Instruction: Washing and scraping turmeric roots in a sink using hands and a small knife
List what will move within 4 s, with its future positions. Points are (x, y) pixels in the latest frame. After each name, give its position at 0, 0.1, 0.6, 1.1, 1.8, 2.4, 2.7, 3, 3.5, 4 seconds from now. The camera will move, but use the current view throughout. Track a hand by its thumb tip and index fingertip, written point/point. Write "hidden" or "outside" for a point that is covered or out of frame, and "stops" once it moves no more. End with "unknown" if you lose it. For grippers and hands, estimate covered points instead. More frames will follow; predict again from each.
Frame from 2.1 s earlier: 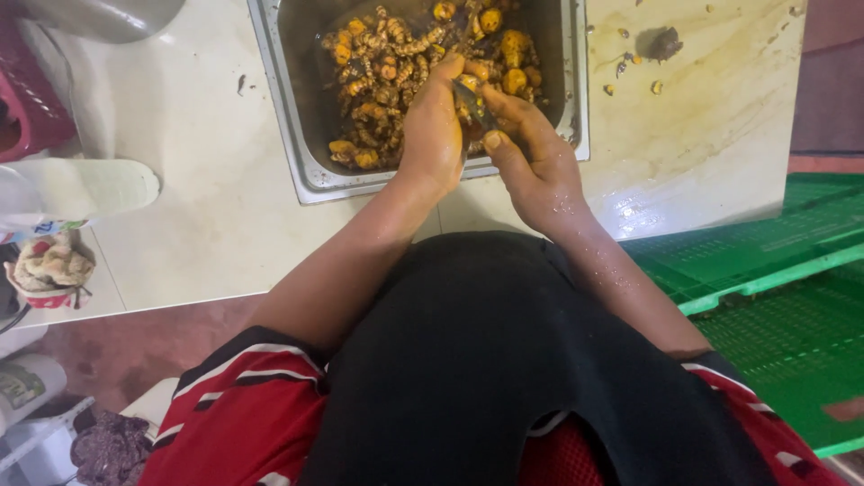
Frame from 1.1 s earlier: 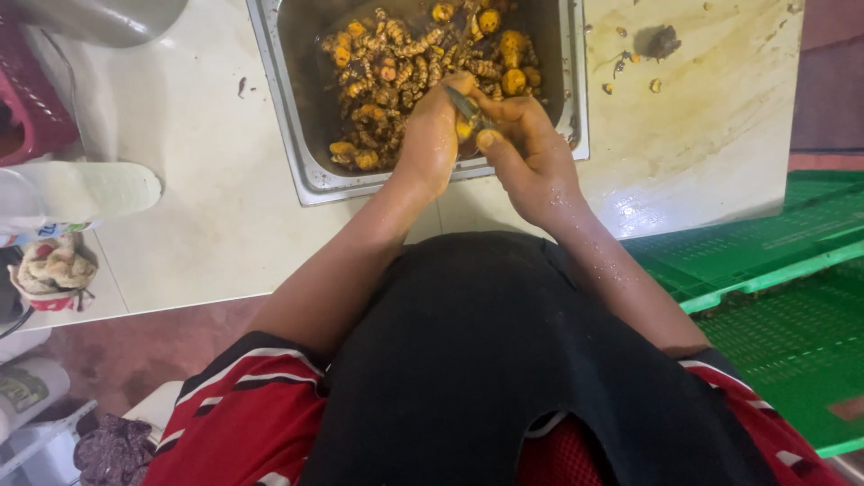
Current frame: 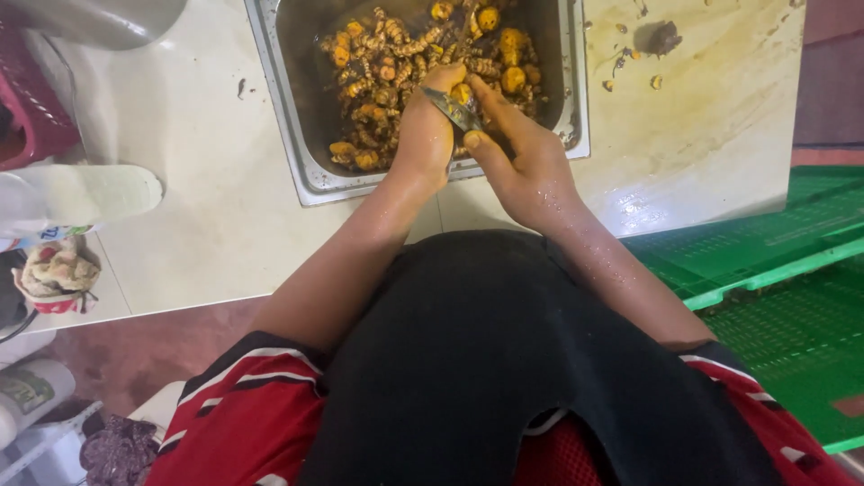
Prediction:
small knife: (463, 119) (463, 120) (471, 117) (472, 126) (630, 75) (467, 117) (469, 119) (480, 110) (590, 86) (466, 118)
thick turmeric root: (460, 101) (460, 102) (458, 119) (460, 116) (446, 97) (465, 93) (461, 100) (463, 110) (458, 101) (458, 94)
left hand: (457, 67)/(461, 84) (457, 71)/(456, 92) (461, 80)/(462, 106) (463, 74)/(470, 96) (439, 53)/(463, 86) (457, 55)/(467, 71) (459, 63)/(461, 89) (461, 70)/(470, 97) (460, 65)/(474, 89) (455, 61)/(458, 82)
right hand: (475, 138)/(477, 81) (473, 140)/(478, 87) (487, 138)/(477, 92) (486, 149)/(479, 103) (635, 72)/(638, 39) (481, 137)/(481, 72) (481, 140)/(477, 86) (495, 131)/(481, 83) (596, 82)/(628, 28) (478, 139)/(478, 76)

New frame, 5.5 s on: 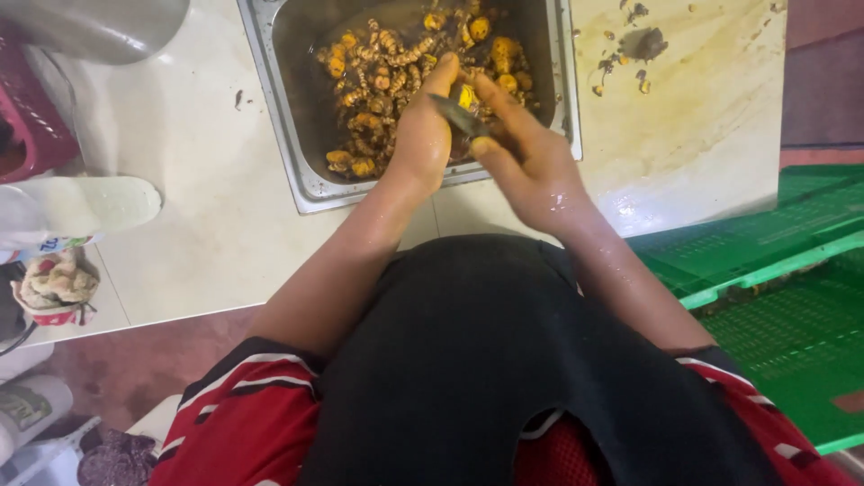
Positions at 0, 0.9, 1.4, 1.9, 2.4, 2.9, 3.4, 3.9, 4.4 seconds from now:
small knife: (468, 123) (623, 85) (474, 129) (458, 129) (462, 128) (479, 123) (484, 126) (461, 132) (477, 122)
thick turmeric root: (464, 99) (443, 99) (456, 101) (451, 104) (449, 110) (451, 119) (457, 97) (462, 105) (458, 114)
left hand: (450, 56)/(468, 90) (427, 68)/(455, 88) (452, 61)/(466, 83) (447, 75)/(458, 101) (451, 83)/(459, 113) (457, 87)/(463, 135) (453, 58)/(465, 104) (455, 74)/(457, 99) (453, 89)/(461, 118)
right hand: (482, 142)/(478, 77) (620, 104)/(636, 42) (487, 151)/(494, 90) (473, 152)/(476, 96) (477, 152)/(475, 92) (491, 139)/(481, 95) (497, 144)/(506, 68) (477, 153)/(486, 85) (495, 146)/(490, 98)

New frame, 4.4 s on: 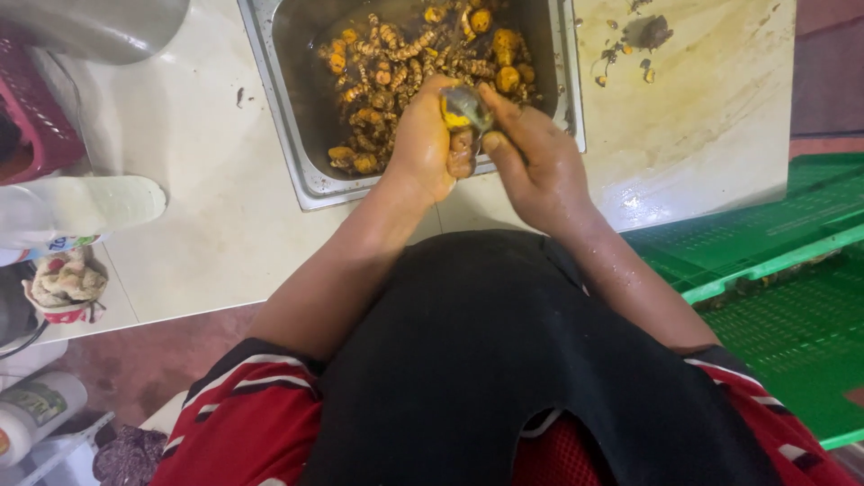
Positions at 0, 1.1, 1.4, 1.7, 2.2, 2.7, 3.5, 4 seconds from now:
small knife: (477, 115) (634, 80) (585, 87) (469, 117) (474, 111) (473, 126) (630, 85) (467, 123)
thick turmeric root: (458, 107) (446, 86) (466, 88) (472, 88) (462, 103) (459, 108) (467, 91) (471, 89)
left hand: (452, 82)/(460, 111) (426, 61)/(479, 78) (455, 48)/(491, 100) (456, 44)/(478, 76) (459, 60)/(470, 103) (470, 67)/(455, 113) (445, 42)/(492, 98) (450, 51)/(467, 33)
right hand: (494, 138)/(489, 89) (631, 90)/(647, 35) (588, 96)/(625, 39) (485, 138)/(496, 67) (489, 134)/(483, 80) (491, 152)/(484, 99) (631, 89)/(675, 62) (478, 144)/(492, 67)

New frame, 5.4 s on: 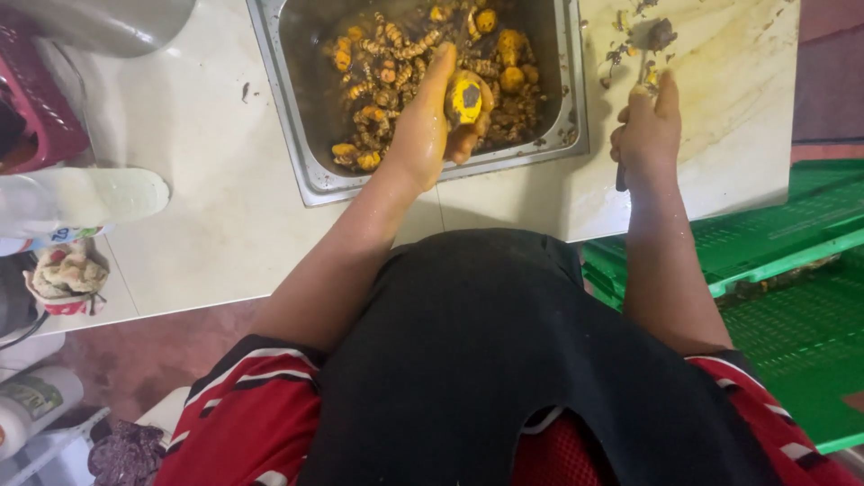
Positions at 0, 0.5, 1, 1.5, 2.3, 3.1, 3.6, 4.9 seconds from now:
small knife: (640, 86) (476, 127) (493, 114) (491, 110) (496, 112) (471, 122) (467, 111) (489, 123)
thick turmeric root: (466, 97) (477, 97) (478, 113) (475, 109) (477, 95) (465, 88) (459, 80) (471, 87)
left hand: (446, 48)/(489, 110) (473, 55)/(485, 89) (478, 66)/(492, 103) (484, 92)/(496, 83) (465, 51)/(495, 72) (458, 50)/(471, 77) (453, 49)/(462, 83) (467, 32)/(487, 54)
right hand: (643, 99)/(669, 70) (491, 149)/(497, 78) (510, 138)/(499, 86) (507, 133)/(497, 81) (505, 131)/(520, 60) (487, 145)/(485, 78) (482, 133)/(478, 74) (495, 147)/(501, 73)

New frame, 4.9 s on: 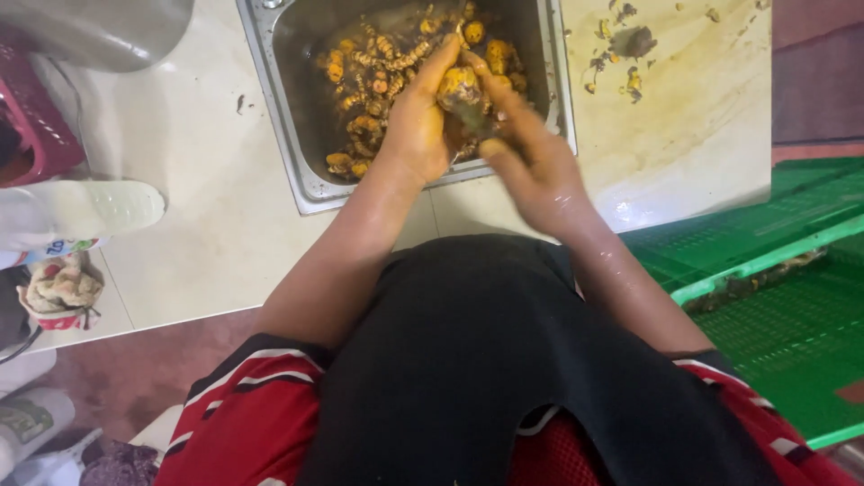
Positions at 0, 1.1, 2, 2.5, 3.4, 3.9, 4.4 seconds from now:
small knife: (478, 124) (456, 127) (549, 96) (479, 113) (458, 125) (462, 127) (464, 131)
thick turmeric root: (459, 90) (447, 104) (437, 99) (451, 103) (450, 107) (459, 106) (460, 116)
left hand: (454, 38)/(474, 59) (450, 57)/(456, 83) (410, 44)/(437, 77) (447, 51)/(463, 90) (451, 63)/(461, 95) (444, 62)/(466, 93) (465, 73)/(490, 79)
right hand: (484, 148)/(487, 76) (476, 152)/(465, 103) (558, 96)/(569, 54) (489, 129)/(496, 67) (476, 145)/(471, 91) (479, 149)/(474, 90) (482, 152)/(476, 100)

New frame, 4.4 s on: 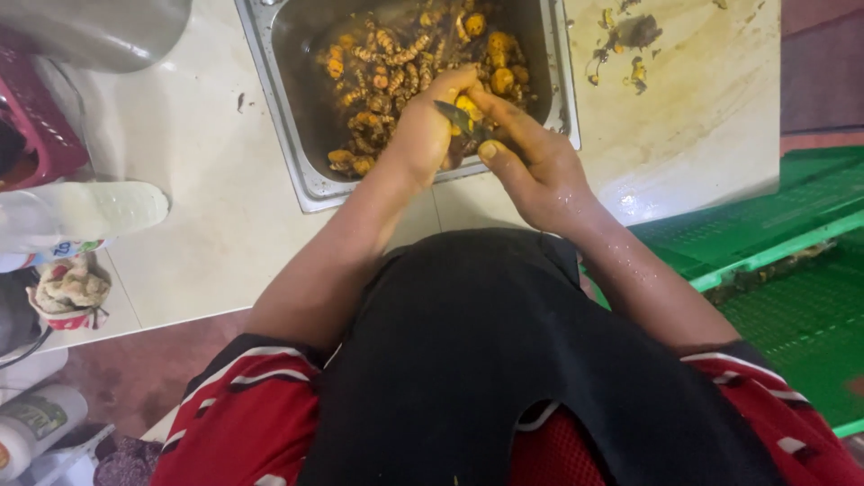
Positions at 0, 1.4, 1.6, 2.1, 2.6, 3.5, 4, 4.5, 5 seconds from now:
small knife: (467, 126) (469, 116) (469, 115) (600, 53) (466, 106) (456, 118) (454, 128) (470, 126) (474, 115)
thick turmeric root: (463, 111) (460, 93) (461, 95) (447, 70) (462, 79) (443, 92) (445, 101) (453, 95) (459, 106)
left hand: (467, 66)/(493, 72) (461, 56)/(468, 90) (460, 62)/(462, 94) (428, 39)/(465, 51) (446, 46)/(452, 36) (426, 60)/(438, 77) (433, 68)/(446, 85) (438, 62)/(452, 79) (443, 78)/(461, 67)
right hand: (485, 147)/(478, 94) (483, 136)/(475, 81) (483, 136)/(473, 87) (605, 58)/(607, 47) (478, 125)/(483, 62) (468, 137)/(465, 83) (470, 148)/(465, 96) (480, 149)/(478, 92) (488, 140)/(482, 101)

